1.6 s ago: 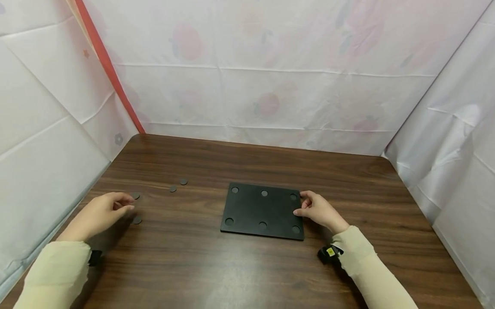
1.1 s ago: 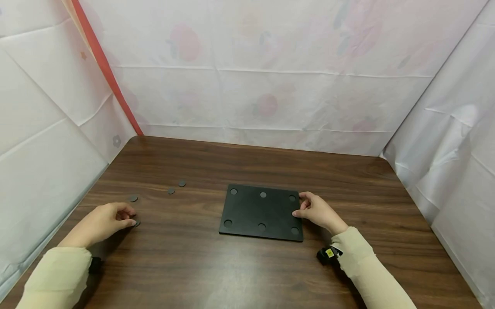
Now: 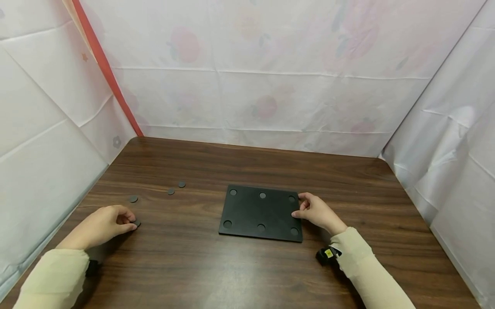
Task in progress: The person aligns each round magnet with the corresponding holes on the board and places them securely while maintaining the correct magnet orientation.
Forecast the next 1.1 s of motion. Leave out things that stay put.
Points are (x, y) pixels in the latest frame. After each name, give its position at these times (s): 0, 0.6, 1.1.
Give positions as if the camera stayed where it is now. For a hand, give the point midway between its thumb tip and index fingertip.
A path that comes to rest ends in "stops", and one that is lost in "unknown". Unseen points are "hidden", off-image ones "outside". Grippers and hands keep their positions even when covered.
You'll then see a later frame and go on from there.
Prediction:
round dark gray magnet: (138, 224) (143, 218) (161, 209)
left hand: (126, 227) (134, 221) (152, 211)

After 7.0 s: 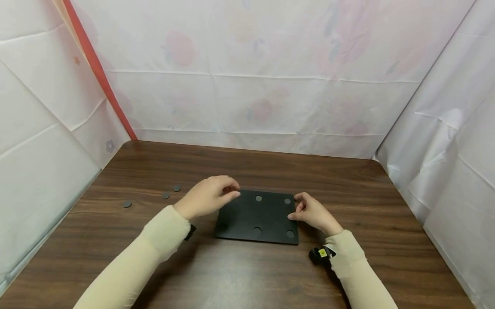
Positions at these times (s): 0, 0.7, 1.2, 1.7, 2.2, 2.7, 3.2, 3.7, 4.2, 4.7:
round dark gray magnet: (128, 204) (128, 204) (128, 204) (128, 204) (128, 204) (128, 204) (132, 204) (144, 199) (179, 197) hidden
left hand: (233, 194) (152, 185) (122, 195) (124, 204) (120, 206) (118, 207) (121, 204) (137, 201) (172, 200) unknown

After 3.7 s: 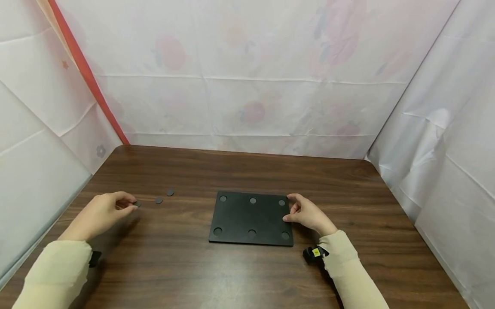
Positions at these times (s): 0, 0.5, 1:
round dark gray magnet: (136, 204) (172, 201) hidden
left hand: (129, 206) (164, 204) unknown

